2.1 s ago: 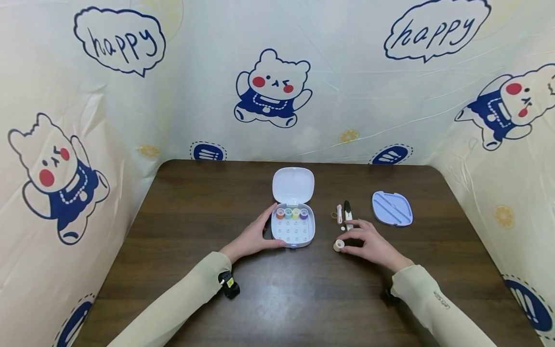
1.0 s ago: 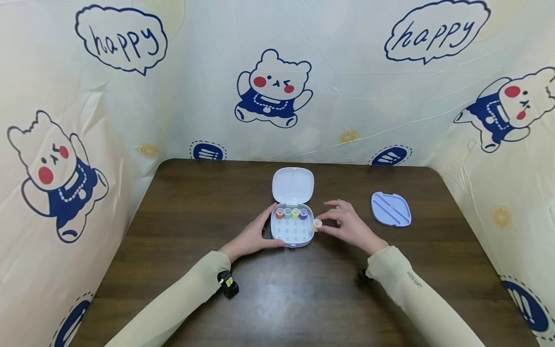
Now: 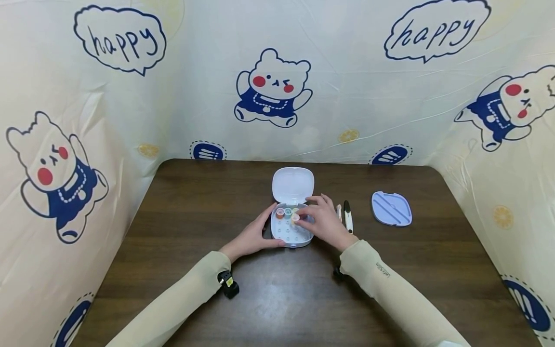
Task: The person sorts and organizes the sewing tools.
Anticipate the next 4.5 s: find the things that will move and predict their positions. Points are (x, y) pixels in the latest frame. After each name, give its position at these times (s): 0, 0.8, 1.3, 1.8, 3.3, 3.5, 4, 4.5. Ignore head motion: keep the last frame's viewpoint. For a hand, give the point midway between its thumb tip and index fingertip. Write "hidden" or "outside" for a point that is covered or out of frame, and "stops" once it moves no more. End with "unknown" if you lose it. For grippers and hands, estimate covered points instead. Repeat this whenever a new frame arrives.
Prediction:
peach thread spool: (295, 220) (284, 220) stops
right hand: (288, 220) (276, 222) (274, 222) (272, 221) (290, 217) (296, 216) (311, 215) (332, 213)

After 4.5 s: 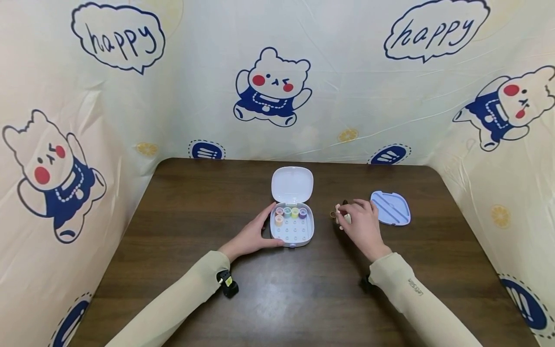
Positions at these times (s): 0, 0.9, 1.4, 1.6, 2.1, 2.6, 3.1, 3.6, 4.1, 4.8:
blue divided insert tray: (391, 208) (391, 208) (390, 208) (390, 208) (390, 207) (391, 208) (390, 210) (385, 212) (376, 214) (362, 215)
right hand: (331, 213) (371, 213) (389, 212) (389, 214) (389, 213) (389, 216) (388, 217) (383, 219) (375, 221) (361, 221)

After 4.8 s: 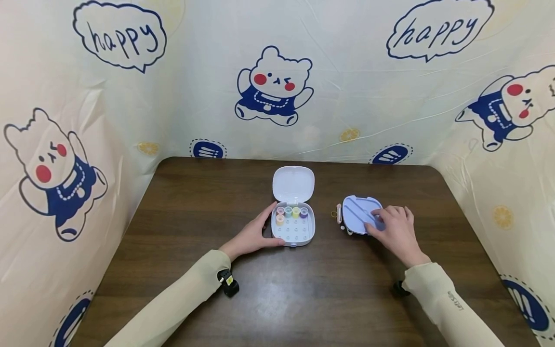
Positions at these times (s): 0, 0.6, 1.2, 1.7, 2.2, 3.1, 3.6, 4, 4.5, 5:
blue divided insert tray: (363, 215) (352, 217) (339, 219) (325, 220) (310, 222) (291, 222) stops
right hand: (362, 221) (350, 223) (338, 224) (324, 226) (309, 226) (291, 226) stops

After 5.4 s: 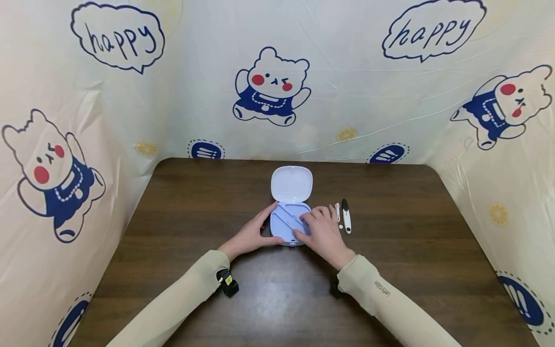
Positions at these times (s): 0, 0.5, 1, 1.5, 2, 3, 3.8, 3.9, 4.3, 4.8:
small white button: (341, 227) (341, 227) (341, 227) (340, 226) (340, 224) (334, 219) (310, 208) (307, 209) (302, 212) (301, 213)
right hand: (290, 226) (310, 224) (337, 225) (336, 227) (335, 228) (327, 222) (301, 211) (299, 211) (294, 214) (294, 214)

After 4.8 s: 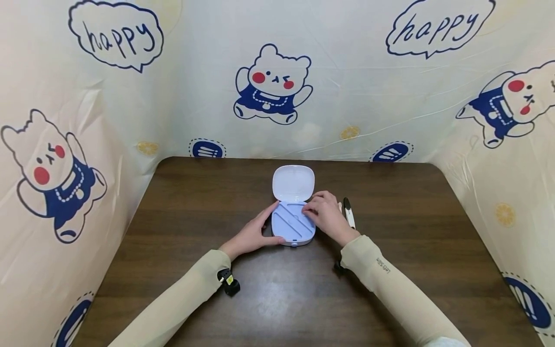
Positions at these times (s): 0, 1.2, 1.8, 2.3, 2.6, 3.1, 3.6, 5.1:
pale pink needle tube: hidden hidden (339, 212) (339, 211) (339, 210) (341, 209) (335, 208) (298, 220)
right hand: (295, 213) (326, 211) (332, 217) (334, 217) (336, 216) (339, 215) (334, 215) (296, 226)

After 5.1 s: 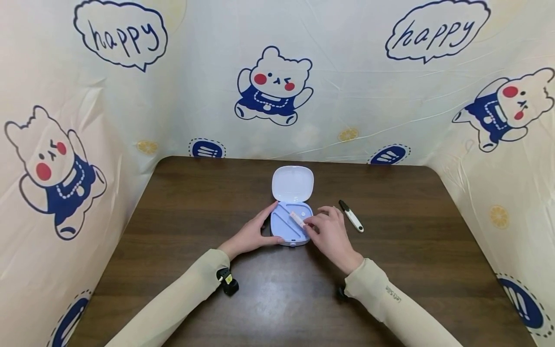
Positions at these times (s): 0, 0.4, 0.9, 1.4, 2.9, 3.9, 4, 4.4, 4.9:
pale pink needle tube: (297, 220) (288, 224) (285, 225) stops
right hand: (296, 226) (287, 231) (286, 231) (282, 233) (292, 229) (327, 215) stops

